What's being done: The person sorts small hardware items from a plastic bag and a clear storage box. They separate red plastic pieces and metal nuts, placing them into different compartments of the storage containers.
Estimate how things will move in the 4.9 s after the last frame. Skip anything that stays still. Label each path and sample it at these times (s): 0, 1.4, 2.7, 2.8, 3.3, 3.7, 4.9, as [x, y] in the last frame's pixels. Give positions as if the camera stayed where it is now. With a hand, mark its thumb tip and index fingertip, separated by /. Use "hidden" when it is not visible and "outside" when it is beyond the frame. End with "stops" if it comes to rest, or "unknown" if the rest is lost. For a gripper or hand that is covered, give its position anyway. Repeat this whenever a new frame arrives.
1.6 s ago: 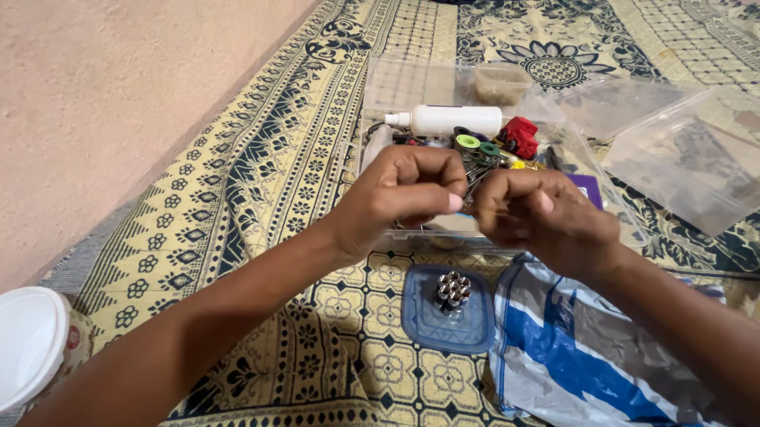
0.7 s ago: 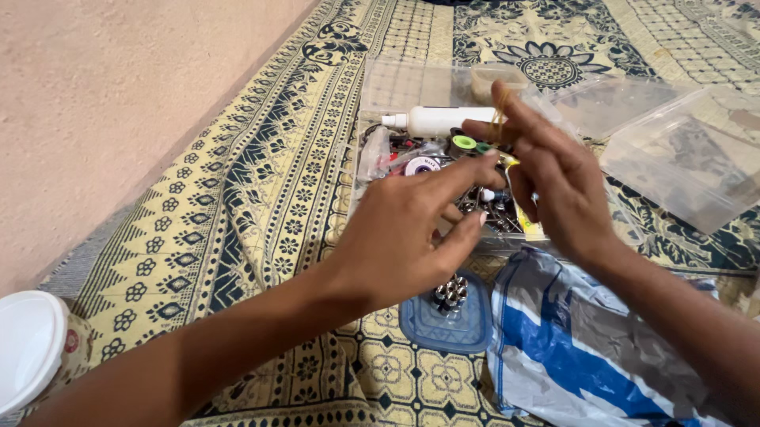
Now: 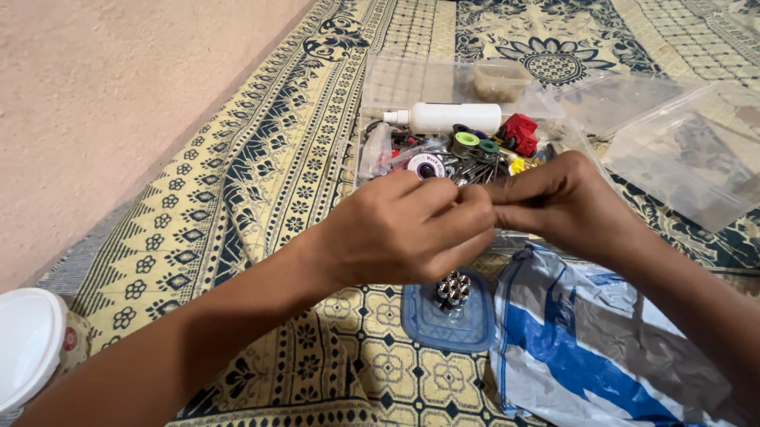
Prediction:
thin yellow rubber band: hidden [453, 300] [449, 313] [450, 314] [452, 317] [455, 317] hidden
left hand: [488, 221]/[480, 218] [413, 318]/[417, 297] [428, 316]/[431, 302] [429, 315]/[431, 300] [431, 316]/[428, 302] [422, 313]/[448, 302] [431, 317]/[451, 303]
right hand: [492, 216]/[482, 201] [481, 303]/[444, 263] [468, 316]/[443, 267] [463, 317]/[442, 269] [460, 320]/[442, 273] [464, 316]/[449, 280] [458, 314]/[453, 246]

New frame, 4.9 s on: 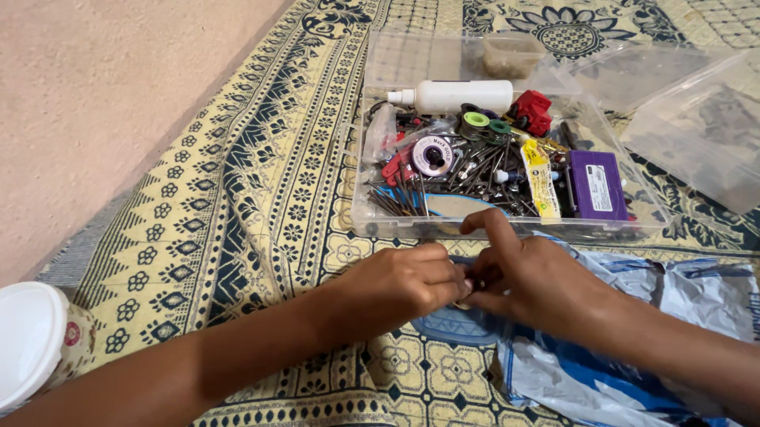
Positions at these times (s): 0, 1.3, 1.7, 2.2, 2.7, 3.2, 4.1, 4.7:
left hand: [439, 302]/[460, 288] [451, 318]/[448, 270] [447, 299]/[447, 271] [446, 297]/[432, 278] [442, 261]/[427, 269] [438, 247]/[439, 252] [444, 235]/[447, 214] [429, 167]/[426, 141]
right hand: [467, 299]/[463, 228] [476, 309]/[459, 270] [469, 305]/[459, 255] [468, 319]/[448, 257] [473, 316]/[445, 273] [472, 305]/[462, 245] [561, 158]/[548, 136] [498, 130]/[486, 106]

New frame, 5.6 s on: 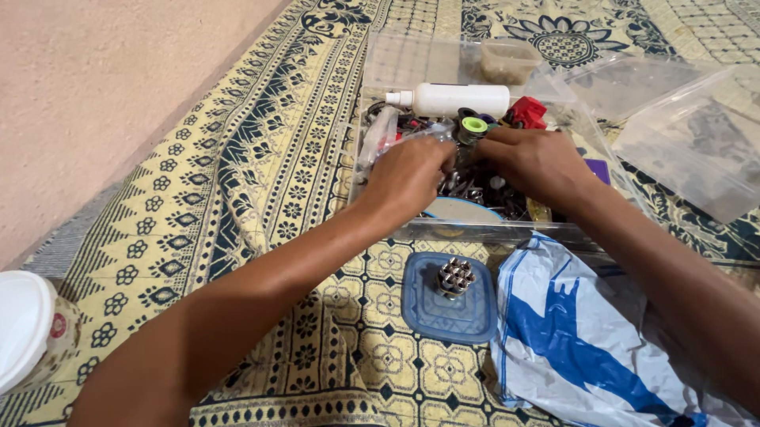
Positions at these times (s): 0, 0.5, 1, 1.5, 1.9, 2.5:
dark flat metal piece: hidden [492, 132] [462, 147] [448, 123] [453, 124] [464, 136]
thin dark metal bit: hidden hidden hidden hidden [483, 142] [511, 112]
left hand: [434, 173]/[443, 167] [464, 174]/[463, 131] [468, 175]/[454, 166] [449, 149]/[445, 140] [455, 145]/[445, 138] [465, 158]/[455, 152]
right hand: [493, 167]/[480, 156] [501, 125]/[499, 116] [480, 142]/[473, 122] [482, 185]/[460, 177] [491, 141]/[483, 130] [494, 133]/[491, 129]

